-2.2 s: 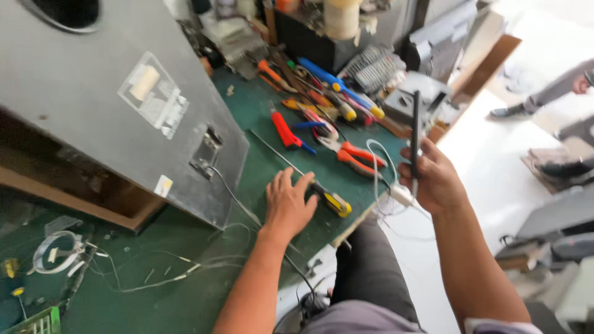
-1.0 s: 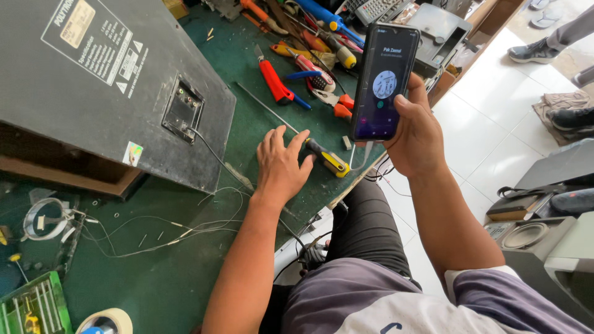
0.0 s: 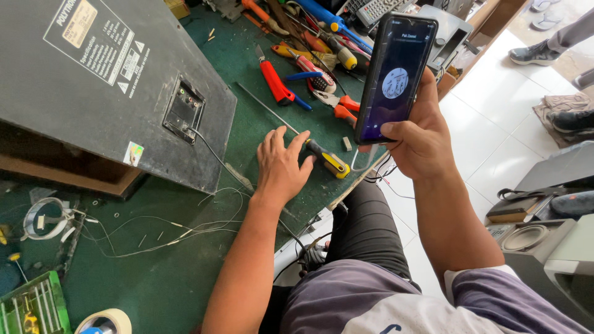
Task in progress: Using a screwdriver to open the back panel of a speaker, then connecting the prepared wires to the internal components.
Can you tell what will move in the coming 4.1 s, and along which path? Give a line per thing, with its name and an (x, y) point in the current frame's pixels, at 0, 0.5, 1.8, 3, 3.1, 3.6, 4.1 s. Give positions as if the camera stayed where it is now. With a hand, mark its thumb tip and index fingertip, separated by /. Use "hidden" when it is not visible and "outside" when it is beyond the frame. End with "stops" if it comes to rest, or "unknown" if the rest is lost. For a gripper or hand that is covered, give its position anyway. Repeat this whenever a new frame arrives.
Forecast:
black smartphone: (395, 80) (406, 64) (372, 95) stops
long screwdriver with yellow-black handle: (304, 139) (304, 139) (304, 139) (340, 129) (338, 126) (345, 99) (339, 91)
left hand: (311, 162)/(306, 138) (310, 163)/(305, 141) (307, 159)/(307, 139) (240, 112)/(237, 108) (239, 111)/(237, 108) (241, 109)/(240, 107) (232, 108)/(231, 100)
right hand: (384, 135)/(406, 70) (433, 86)/(408, 57) (401, 84)/(404, 74) (366, 148)/(361, 132) (367, 145)/(361, 129) (382, 110)/(369, 97) (356, 116)/(364, 89)

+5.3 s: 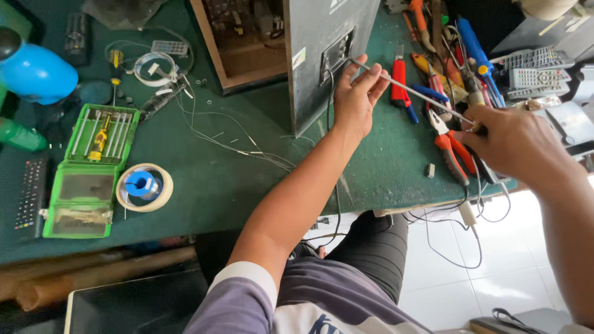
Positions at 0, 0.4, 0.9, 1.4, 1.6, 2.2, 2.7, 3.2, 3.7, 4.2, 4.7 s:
long screwdriver with yellow-black handle: (450, 111) (452, 113) (447, 120) (444, 107) (448, 108) (439, 104) (437, 101) (435, 100) (449, 118) (464, 71) (447, 98)
left hand: (380, 67)/(368, 56) (378, 70)/(368, 55) (372, 74)/(367, 58) (385, 72)/(374, 58) (382, 79)/(370, 61) (382, 72)/(368, 60) (376, 70)/(365, 53) (354, 56)/(365, 53) (353, 56)/(366, 55) (354, 57)/(362, 52) (358, 51)/(364, 49)
right hand: (455, 141)/(466, 126) (457, 142)/(462, 127) (463, 142)/(457, 128) (457, 117)/(454, 120) (451, 115)/(462, 119) (437, 108)/(444, 118) (434, 104)/(446, 96) (422, 106)/(439, 91) (408, 99)/(422, 102) (473, 70)/(477, 81) (394, 140)/(414, 126)

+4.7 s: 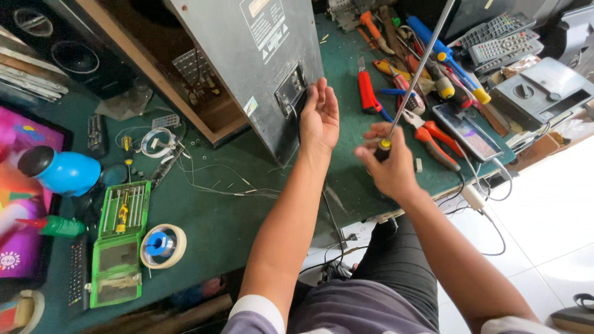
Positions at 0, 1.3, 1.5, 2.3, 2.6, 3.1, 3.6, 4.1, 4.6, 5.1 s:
long screwdriver with yellow-black handle: (405, 100) (376, 96) (379, 93) (393, 114) (399, 112) (401, 107) (405, 107) (411, 65) (416, 77) (408, 86)
small metal screw: hidden (324, 87) (342, 101) (238, 163) (211, 180) stops
left hand: (312, 86)/(318, 82) (325, 96)/(331, 94) (334, 114)/(343, 117) (232, 160)/(232, 165) (321, 95)/(312, 83) (324, 72)/(316, 68) (325, 75)/(320, 70) (327, 73)/(327, 71) (304, 73)/(309, 69) (300, 71)/(306, 61)
right hand: (363, 152)/(378, 135) (364, 147)/(365, 136) (371, 152)/(379, 129) (427, 161)/(436, 145) (442, 147)/(452, 127) (444, 135)/(449, 116) (447, 133)/(452, 114) (467, 75)/(464, 71) (438, 90)/(441, 82) (412, 87)/(425, 86)

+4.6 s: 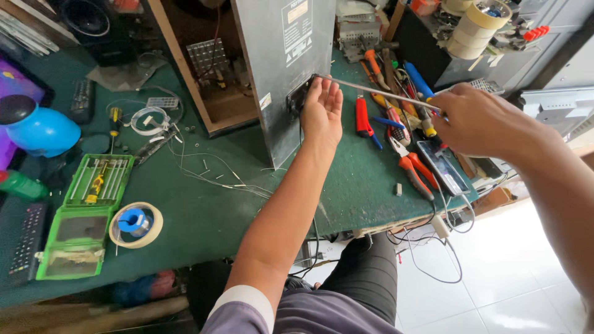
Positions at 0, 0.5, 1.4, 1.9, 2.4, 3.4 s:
long screwdriver with yellow-black handle: (422, 104) (414, 112) (426, 114) (368, 146) (366, 124) (366, 124)
left hand: (319, 82)/(324, 80) (316, 79)/(322, 72) (317, 73)/(321, 74) (320, 76)/(321, 77) (312, 76)/(315, 75) (321, 98)/(324, 98)
right hand: (437, 120)/(440, 115) (415, 113)/(426, 115) (388, 101)/(392, 107) (348, 126)/(355, 116) (410, 127)/(417, 113) (440, 195)/(466, 172)

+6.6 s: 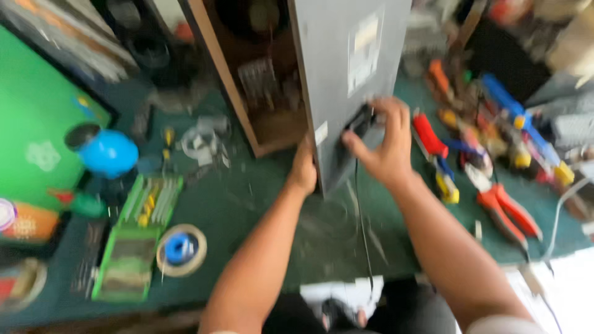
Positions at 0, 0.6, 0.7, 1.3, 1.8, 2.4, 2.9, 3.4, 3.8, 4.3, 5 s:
grey speaker back panel: (351, 79) (353, 62) (355, 30) (358, 64) (354, 91) (355, 91) (358, 86) (351, 87) (351, 101) stops
black terminal plate with circuit board: (360, 123) (368, 116) (372, 114) (376, 119) (376, 119) (376, 119) (374, 120) (380, 118) (407, 113) (396, 116) (388, 121)
black plastic cover box: hidden hidden hidden hidden hidden hidden hidden (317, 105) (293, 107) (297, 147) (280, 159)
left hand: (320, 140)/(340, 125) (332, 138)/(338, 122) (333, 137)/(340, 124) (343, 142)/(343, 124) (341, 140)/(341, 122) (352, 118)/(355, 106) (354, 112)/(354, 91) (318, 108)/(319, 85) (274, 109)/(285, 82) (296, 137)/(297, 132) (284, 144)/(271, 143)
right hand: (348, 148)/(382, 108) (352, 140)/(387, 101) (356, 138)/(390, 101) (371, 140)/(392, 101) (365, 151)/(391, 106) (364, 148)/(388, 104) (357, 154)/(393, 96) (367, 149)/(396, 95) (412, 144)/(418, 79) (404, 152)/(405, 85) (395, 146)/(392, 103)

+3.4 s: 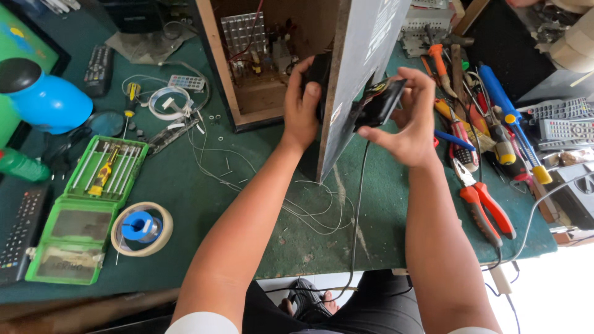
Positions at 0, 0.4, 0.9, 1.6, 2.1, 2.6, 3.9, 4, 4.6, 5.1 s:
grey speaker back panel: (362, 65) (362, 81) (362, 81) (362, 81) (346, 109) (348, 101) (356, 84) (357, 83) (364, 68) (364, 57)
black terminal plate with circuit board: (381, 104) (411, 102) (397, 104) (386, 107) (386, 107) (382, 103) (377, 105) (376, 106) (376, 114) (368, 102)
black plastic cover box: (317, 82) (291, 80) (287, 127) (267, 139) stops
left hand: (315, 85)/(317, 57) (266, 80)/(280, 49) (285, 115)/(286, 110) (270, 121)/(255, 118) (312, 134)/(318, 123) (317, 140)/(321, 116) (322, 138)/(329, 126) (322, 135)/(329, 130) (338, 119)/(335, 125) (321, 111)/(321, 113)
right hand: (363, 137)/(402, 80) (413, 137)/(429, 65) (401, 144)/(410, 70) (391, 137)/(393, 89) (390, 137)/(391, 84) (387, 137)/(391, 84) (392, 134)/(389, 85) (391, 137)/(388, 85) (377, 138)/(384, 80) (377, 119)/(397, 76)

